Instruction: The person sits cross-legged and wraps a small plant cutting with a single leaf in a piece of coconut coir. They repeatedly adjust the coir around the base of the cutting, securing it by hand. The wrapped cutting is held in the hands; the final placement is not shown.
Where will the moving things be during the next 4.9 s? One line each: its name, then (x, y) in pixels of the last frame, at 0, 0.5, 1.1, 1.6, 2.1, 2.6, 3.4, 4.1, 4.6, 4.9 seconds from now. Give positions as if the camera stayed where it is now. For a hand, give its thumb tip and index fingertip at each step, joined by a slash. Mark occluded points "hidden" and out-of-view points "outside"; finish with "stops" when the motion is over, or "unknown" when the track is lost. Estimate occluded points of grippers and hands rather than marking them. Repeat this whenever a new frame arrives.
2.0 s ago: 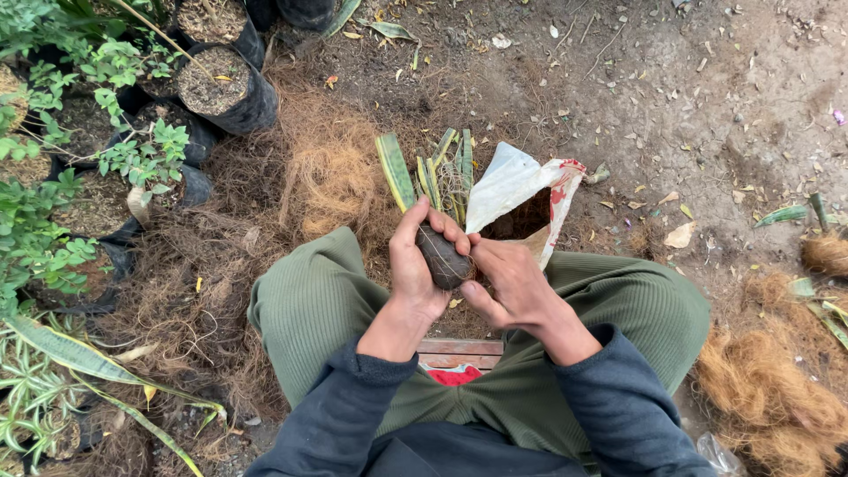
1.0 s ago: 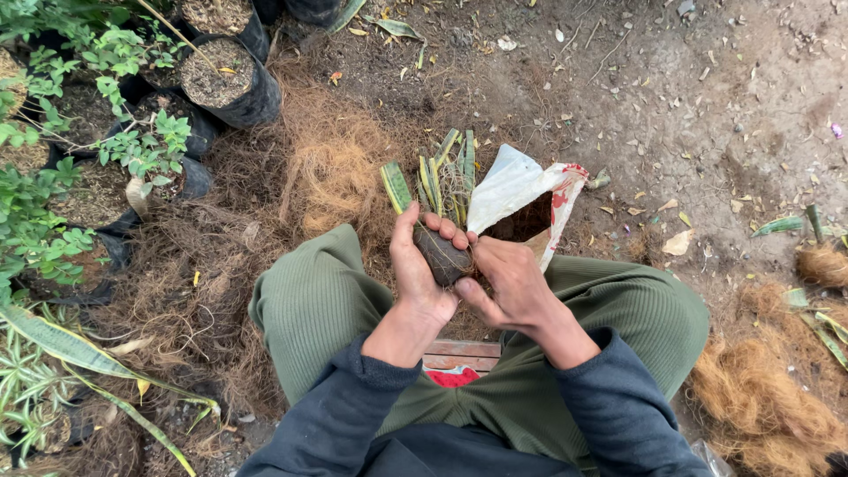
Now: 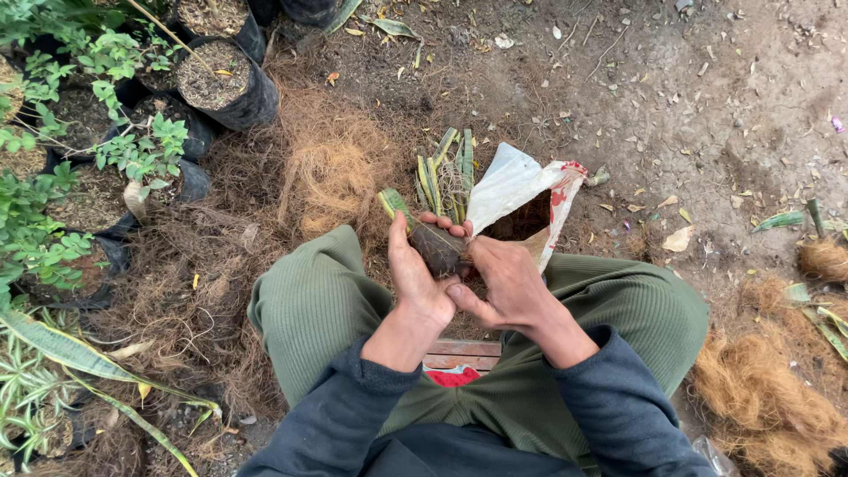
snake plant cutting with soil ball: (436, 246) (444, 242) (438, 239) (454, 249) (458, 262) (451, 258) (458, 260) (476, 268) (486, 268) (478, 259)
left hand: (398, 214)/(427, 227) (398, 217)/(439, 221) (397, 213)/(432, 221) (432, 215)/(457, 228) (441, 216)/(468, 228) (432, 215)/(464, 225) (440, 218)/(466, 238) (424, 271)/(433, 233) (479, 256)/(467, 204) (478, 289)/(462, 231)
right hand: (451, 290)/(479, 271) (452, 278)/(476, 256) (448, 277)/(486, 234) (456, 277)/(465, 239) (458, 288)/(458, 258) (454, 286)/(446, 271) (491, 257)/(521, 183) (475, 241)/(446, 234) (477, 255)/(450, 248) (469, 261)/(450, 247)

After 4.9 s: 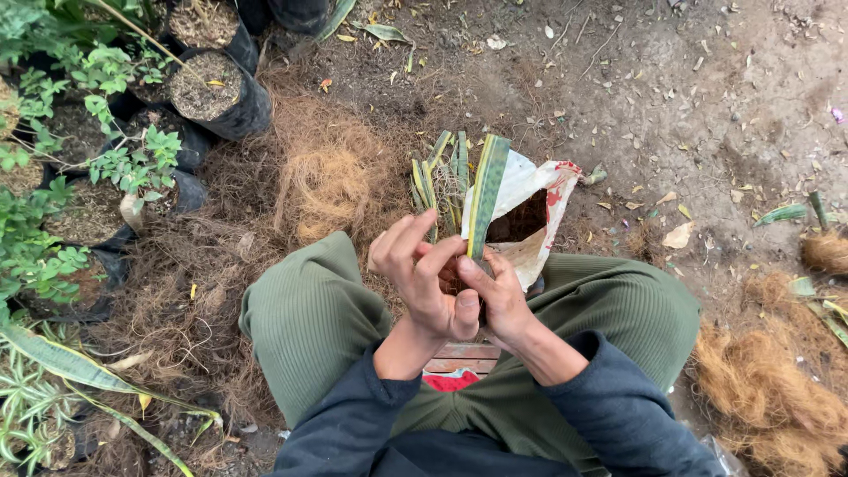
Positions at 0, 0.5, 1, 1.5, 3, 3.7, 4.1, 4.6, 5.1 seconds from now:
snake plant cutting with soil ball: (473, 262) (475, 255) (488, 259) (445, 258) (451, 255) (462, 254) (471, 278) stops
left hand: (471, 292)/(453, 234) (488, 262)/(473, 225) (478, 234)/(487, 214) (464, 237)/(474, 247) (479, 240)/(476, 239) (430, 219)/(466, 193) (455, 228)/(501, 247) (451, 228)/(487, 247) (451, 224)/(492, 241)
right hand: (465, 264)/(446, 251) (482, 233)/(463, 237) (514, 245)/(494, 204) (527, 253)/(517, 202) (512, 270)/(511, 204) (441, 308)/(468, 220) (442, 328)/(460, 243) (452, 323)/(461, 242) (453, 315)/(462, 246)

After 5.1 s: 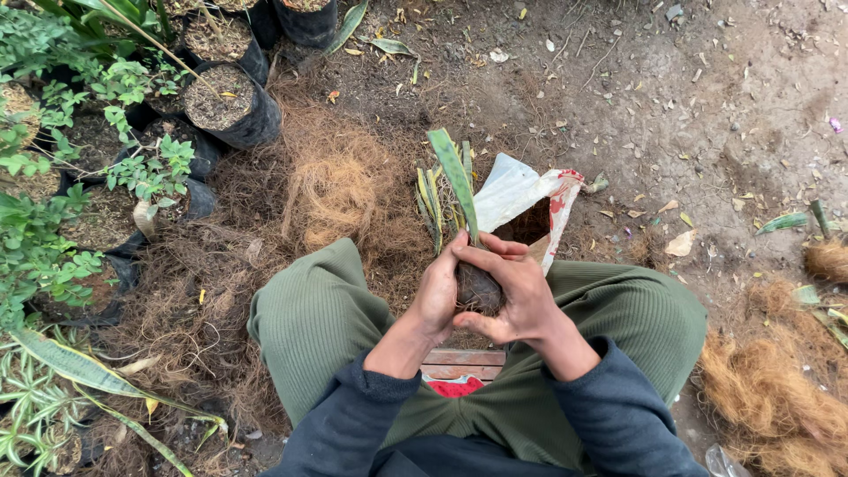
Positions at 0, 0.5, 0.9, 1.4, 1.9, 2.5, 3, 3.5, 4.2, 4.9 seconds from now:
snake plant cutting with soil ball: (476, 278) (475, 273) (472, 259) (458, 262) (472, 251) (483, 263) (469, 274) (483, 267) (475, 265) (447, 239)
left hand: (456, 231)/(497, 247) (447, 221)/(499, 240) (444, 220)/(483, 217) (465, 229)/(460, 234) (467, 244)/(448, 205) (452, 242)/(434, 194) (451, 292)/(444, 219) (455, 289)/(428, 211) (480, 295)/(465, 231) (477, 243)/(466, 226)
right hand: (458, 320)/(468, 251) (456, 299)/(466, 248) (457, 294)/(485, 218) (515, 251)/(506, 208) (479, 217)/(445, 228) (482, 237)/(467, 242) (486, 252)/(449, 236) (458, 265)/(457, 257) (483, 235)/(464, 233) (516, 265)/(531, 208)

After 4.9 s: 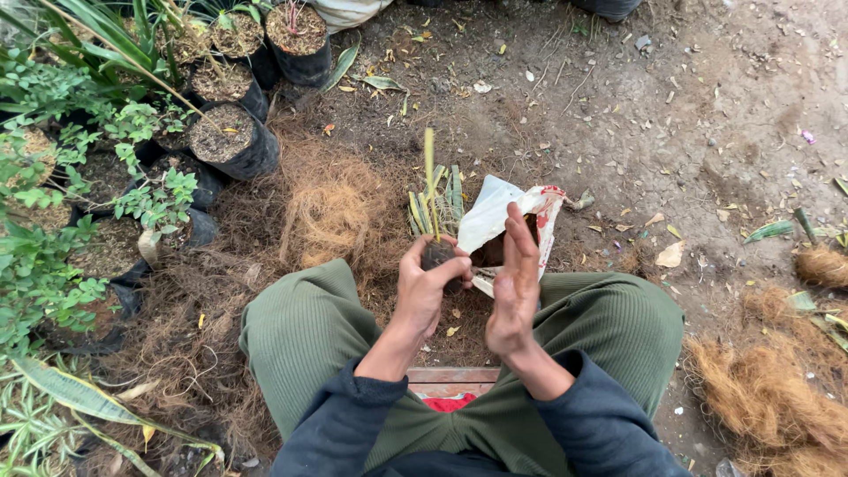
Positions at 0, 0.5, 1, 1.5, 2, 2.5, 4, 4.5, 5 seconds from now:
snake plant cutting with soil ball: (437, 256) (427, 255) (431, 268) (431, 275) (420, 270) (471, 296) (510, 266) stops
left hand: (466, 258)/(456, 243) (407, 225)/(428, 232) (404, 248)/(438, 240) (395, 247)/(438, 260) (393, 226)/(413, 249) (460, 253)/(471, 274) (509, 306)/(490, 237) (512, 299)/(493, 236) (508, 297)/(495, 241)
right hand: (501, 274)/(514, 220) (442, 290)/(458, 251) (435, 304)/(455, 264) (444, 304)/(459, 271) (440, 313)/(478, 266) (512, 284)/(498, 237) (527, 230)/(508, 239) (525, 225)/(511, 241) (517, 227)/(508, 244)

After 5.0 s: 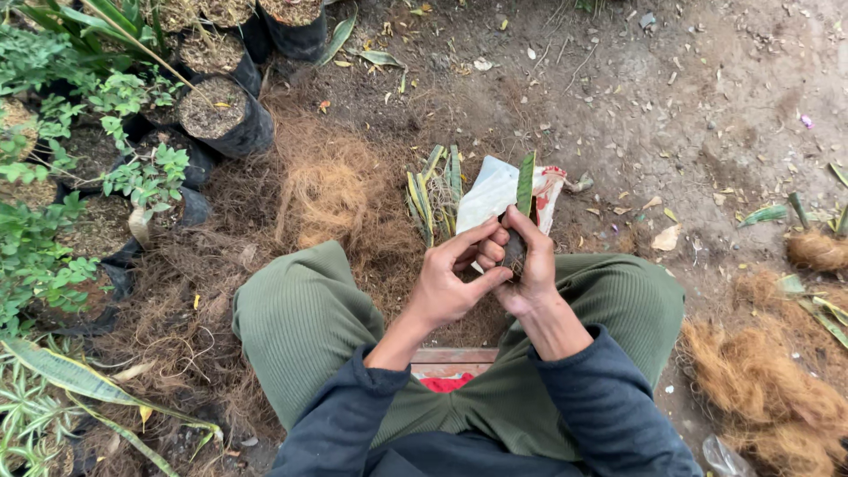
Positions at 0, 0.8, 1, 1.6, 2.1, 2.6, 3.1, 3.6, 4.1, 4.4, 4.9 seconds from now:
snake plant cutting with soil ball: (515, 248) (515, 245) (509, 246) (496, 247) (497, 251) (496, 253) (496, 255) (493, 258) (492, 264) (481, 277) (476, 273)
left hand: (507, 278)/(495, 223) (507, 271)/(494, 226) (511, 270)/(494, 228) (497, 253)/(488, 216) (492, 265)/(491, 219) (490, 258)/(496, 220) (485, 264)/(500, 217) (484, 257)/(492, 223) (486, 252)/(489, 222) (466, 234)/(490, 223) (483, 254)/(509, 234)
right hand: (517, 209)/(508, 226) (515, 210)/(504, 228) (509, 213)/(500, 230) (523, 221)/(495, 226) (523, 218)/(500, 229) (519, 221)/(496, 231) (520, 223)/(498, 234) (513, 225)/(492, 238) (508, 225)/(483, 240) (502, 235)/(476, 255) (496, 266)/(518, 224)

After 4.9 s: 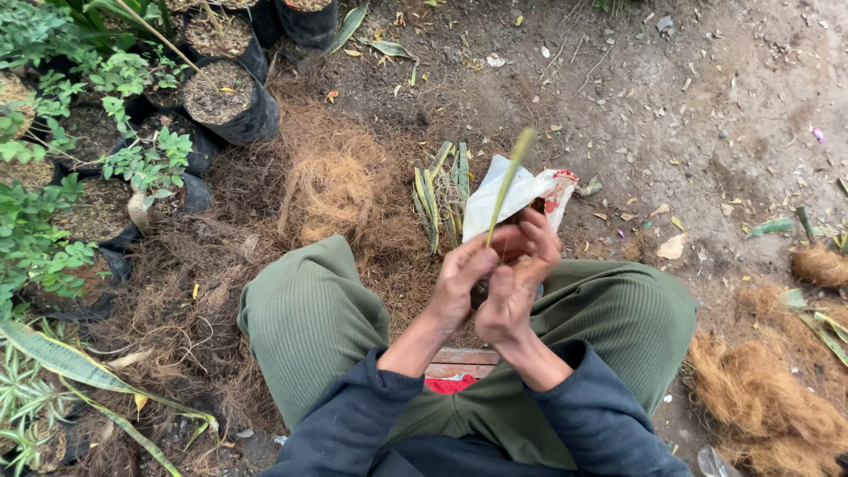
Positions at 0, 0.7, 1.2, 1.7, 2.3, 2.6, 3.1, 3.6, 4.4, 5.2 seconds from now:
snake plant cutting with soil ball: (482, 276) (460, 240) (445, 268) (446, 271) (445, 265) (435, 273) (438, 268) (445, 275) (459, 273) (439, 272)
left hand: (491, 257)/(517, 237) (427, 218)/(463, 203) (432, 229)/(452, 247) (438, 248)/(453, 254) (439, 229)/(451, 241) (419, 221)/(428, 253) (422, 230)/(437, 252) (440, 251)/(444, 237) (456, 239)/(467, 245) (423, 228)/(436, 248)
right hand: (505, 270)/(529, 228) (452, 272)/(481, 235) (447, 292)/(460, 261) (453, 295)/(453, 277) (443, 298)/(471, 274) (433, 310)/(460, 278) (435, 309)/(469, 280) (439, 310)/(465, 279) (458, 304)/(460, 252) (458, 316)/(482, 300)

